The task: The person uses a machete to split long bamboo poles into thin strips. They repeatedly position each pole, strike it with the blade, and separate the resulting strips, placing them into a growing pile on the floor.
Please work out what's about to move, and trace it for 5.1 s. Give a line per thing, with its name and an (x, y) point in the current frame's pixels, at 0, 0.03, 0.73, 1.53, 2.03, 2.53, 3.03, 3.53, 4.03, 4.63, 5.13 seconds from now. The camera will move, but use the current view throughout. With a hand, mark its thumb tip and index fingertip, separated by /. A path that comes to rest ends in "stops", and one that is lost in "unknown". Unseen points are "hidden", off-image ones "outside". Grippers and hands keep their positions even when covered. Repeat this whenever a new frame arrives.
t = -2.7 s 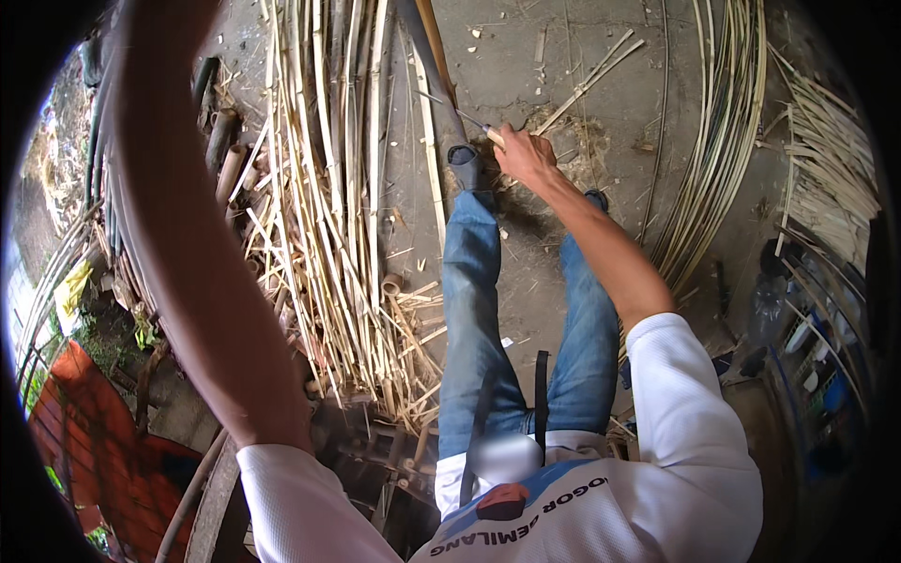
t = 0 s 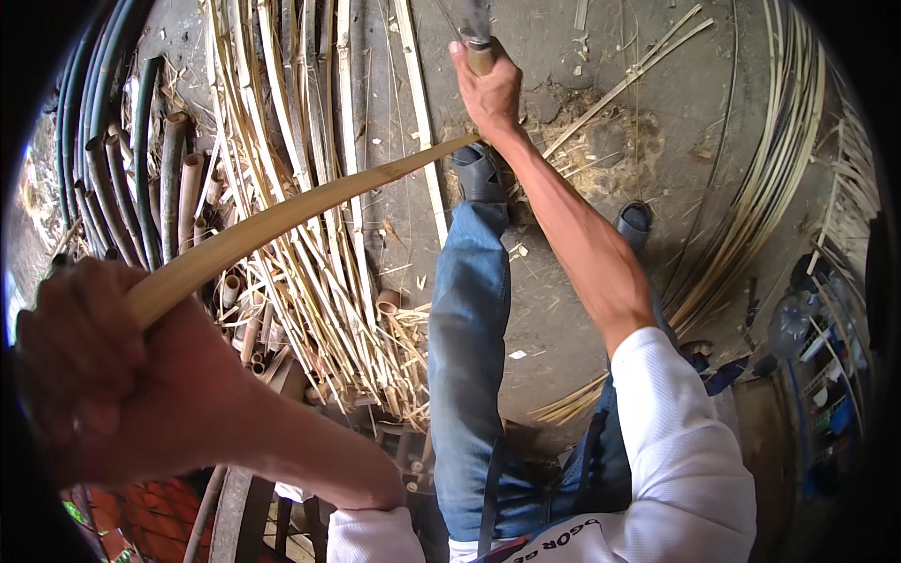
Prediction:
machete with wooden handle: (476, 28) (486, 27) (790, 426) (581, 483) (518, 459) (555, 498) (429, 501) (386, 437) (347, 487) hidden hidden
long dark-skinned bamboo strip: (289, 214) (288, 217) hidden outside outside outside outside (272, 562) (263, 550) outside hidden
right hand: (456, 48)/(469, 56) (461, 53)/(475, 59) (740, 471)/(750, 451) (572, 496)/(589, 489) (528, 471)/(536, 466) (536, 499)/(543, 495) (413, 490)/(426, 486) (399, 460)/(407, 444) (371, 496)/(374, 491) unknown

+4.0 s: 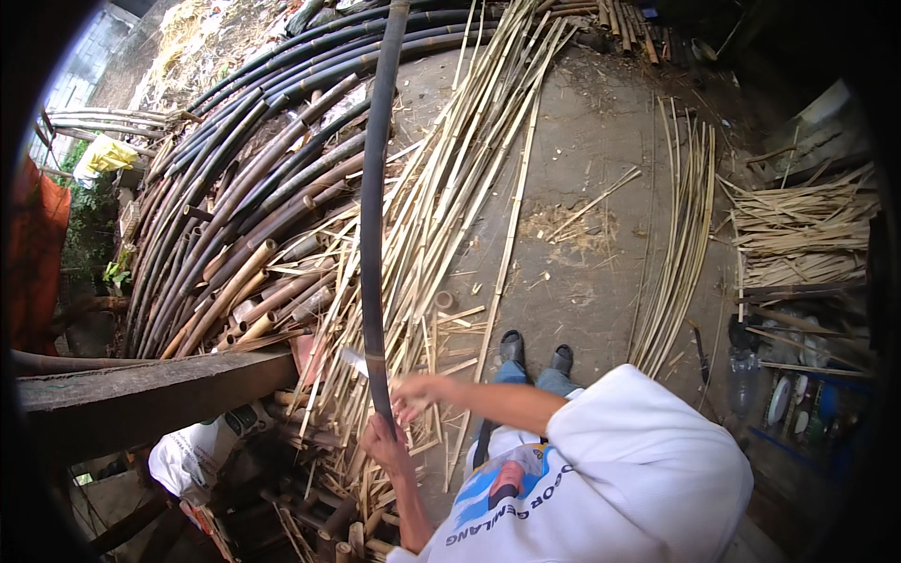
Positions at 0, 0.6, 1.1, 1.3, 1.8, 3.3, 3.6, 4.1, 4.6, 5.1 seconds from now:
machete with wooden handle: (369, 370) outside (764, 53) (794, 159) (684, 373) (747, 85) (699, 52) (805, 130) hidden hidden
long dark-skinned bamboo strip: (372, 204) (535, 67) (726, 76) (763, 133) (706, 160) (714, 63) (742, 26) (714, 65) (704, 119) (750, 119)
left hand: (368, 413)/(396, 429) (517, 198)/(526, 225) (666, 189)/(646, 180) (707, 64)/(689, 70) (706, 38)/(716, 64) unknown
right hand: (389, 396)/(391, 400) outside (726, 56)/(724, 69) (759, 163)/(750, 180) (653, 385)/(650, 390) (711, 76)/(695, 78) (679, 72)/(665, 74) (783, 141)/(768, 149) unknown

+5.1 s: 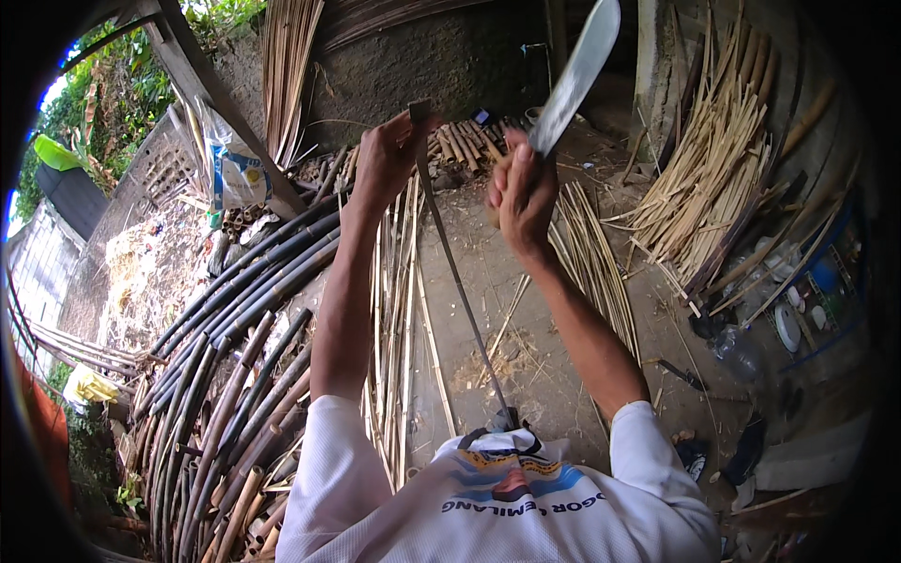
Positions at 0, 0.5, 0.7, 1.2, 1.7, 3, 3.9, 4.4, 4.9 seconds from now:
machete with wooden handle: (560, 106) (459, 140) (450, 128) (452, 127) (456, 111) (468, 98) (462, 200) (468, 171) (458, 235)
long dark-skinned bamboo strip: (445, 246) (448, 265) (450, 267) (451, 267) (456, 278) (455, 260) (470, 261) (469, 252) (465, 295)
left hand: (428, 124)/(432, 120) (425, 151)/(429, 145) (433, 155)/(430, 154) (440, 154)/(434, 152) (456, 151)/(451, 151) (492, 26)/(477, 30) outside (454, 101)/(441, 96) (464, 123)/(445, 128)
right hand: (507, 150)/(492, 147) (468, 161)/(462, 196) (472, 143)/(459, 189) (472, 138)/(460, 184) (467, 132)/(457, 157) (463, 79)/(466, 83) (466, 221)/(478, 228) (480, 224)/(489, 231) (479, 286)/(490, 297)

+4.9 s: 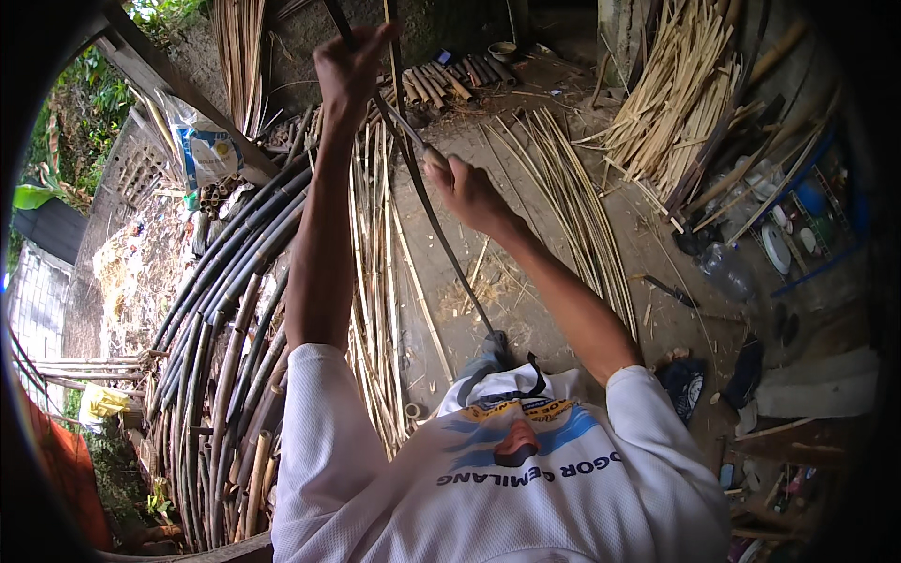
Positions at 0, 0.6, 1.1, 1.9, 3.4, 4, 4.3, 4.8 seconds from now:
machete with wooden handle: (410, 132) (465, 183) (426, 180) (462, 291) (493, 300) (487, 306) (573, 401) (537, 373)
long dark-skinned bamboo strip: (414, 176) (438, 183) (411, 190) (439, 271) (426, 256) (441, 290) (418, 312) (424, 310)
left hand: (392, 24)/(380, 35) (436, 113)/(423, 106) (394, 99)/(392, 100) (434, 231)/(436, 235) (404, 176)/(407, 176) (460, 241)/(464, 244) (443, 251)/(445, 249) (449, 253)/(442, 248)
right hand: (434, 176)/(449, 189) (481, 217)/(496, 229) (452, 209)/(460, 221) (463, 307)/(469, 318) (498, 325)/(506, 333) (499, 328)/(502, 340) (566, 403)/(567, 418) (548, 394)/(555, 400)

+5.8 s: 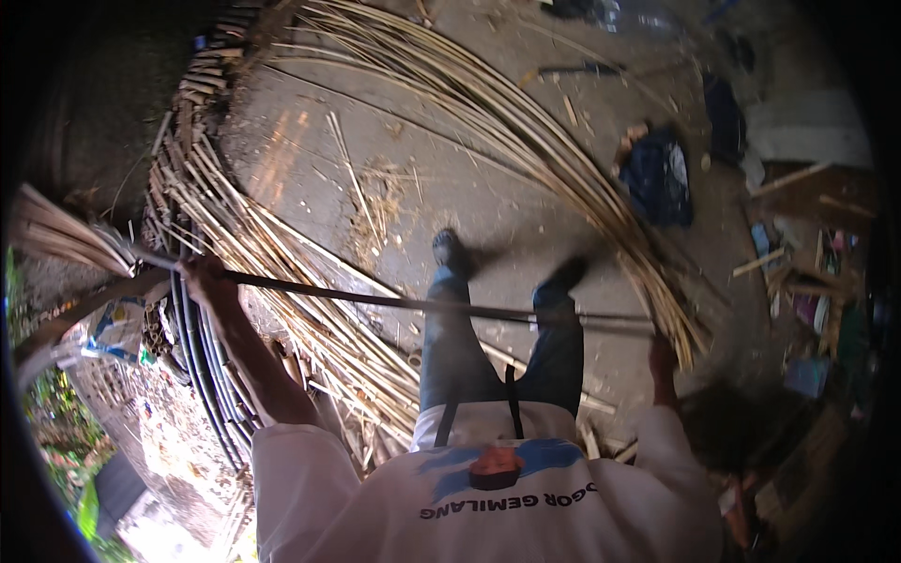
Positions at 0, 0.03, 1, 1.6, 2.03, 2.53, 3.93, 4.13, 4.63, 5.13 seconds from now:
machete with wooden handle: (656, 321) (665, 330) hidden hidden (663, 262) (546, 231) (619, 311) (615, 317) (603, 328) (529, 360)
long dark-skinned bamboo strip: (359, 298) (363, 298) (555, 216) (445, 189) stops
long bamboo slat, pale inside with dark skin: (359, 277) (359, 277) (359, 277) (359, 277) (359, 277) (359, 277) (497, 325) (494, 318) (433, 347) (440, 397)
left hand: (194, 257)/(202, 261) (205, 258)/(211, 262) (542, 202)/(558, 215) (603, 272)/(598, 260) (403, 320)/(429, 317) (488, 361)/(500, 355) (548, 366)/(540, 373) (554, 367)/(549, 370) (544, 438)/(546, 439) (611, 508)/(608, 508)
right hand: (649, 344)/(654, 341) (662, 358)/(668, 355) (652, 393)/(644, 401) (654, 388)/(643, 399) (673, 281)/(669, 299) (576, 241)/(585, 226) (639, 350)/(642, 336) (633, 353)/(638, 340) (620, 346)/(626, 332) (537, 378)/(539, 373)

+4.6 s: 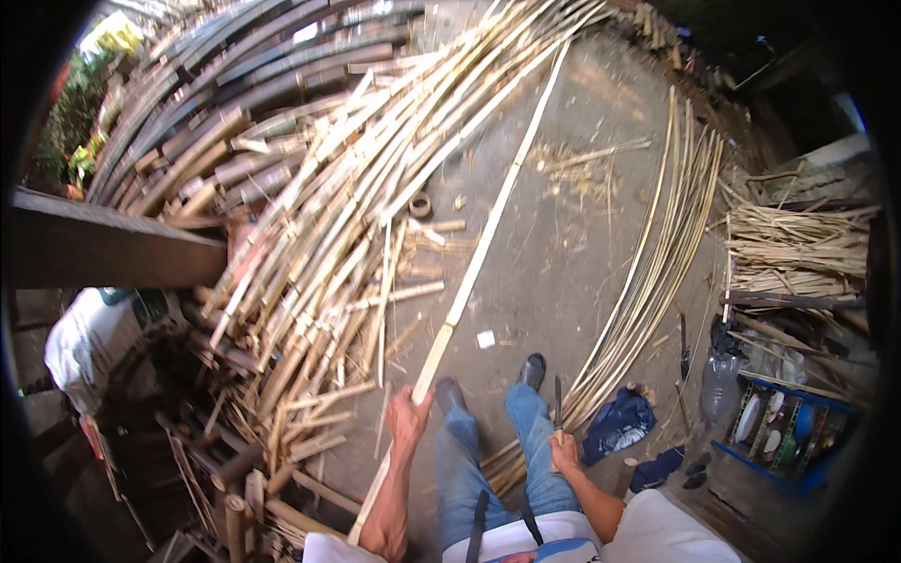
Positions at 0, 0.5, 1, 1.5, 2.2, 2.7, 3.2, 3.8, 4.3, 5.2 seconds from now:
machete with wooden handle: (558, 411) (545, 344) (522, 281) (598, 144) (798, 162) hidden hidden hidden hidden hidden
long bamboo slat, pale inside with dark skin: (493, 225) (508, 236) (520, 219) (537, 140) hidden (829, 227) (800, 308) (795, 241) (801, 243) (791, 258)
left hand: (432, 394)/(418, 396) (373, 535)/(358, 528) (393, 510)/(377, 506) (488, 328)/(458, 333) unknown
right hand: (548, 435)/(556, 435) (524, 358)/(517, 359) (500, 284)/(489, 282) (575, 141)/(569, 153) (796, 179)/(778, 175) unknown

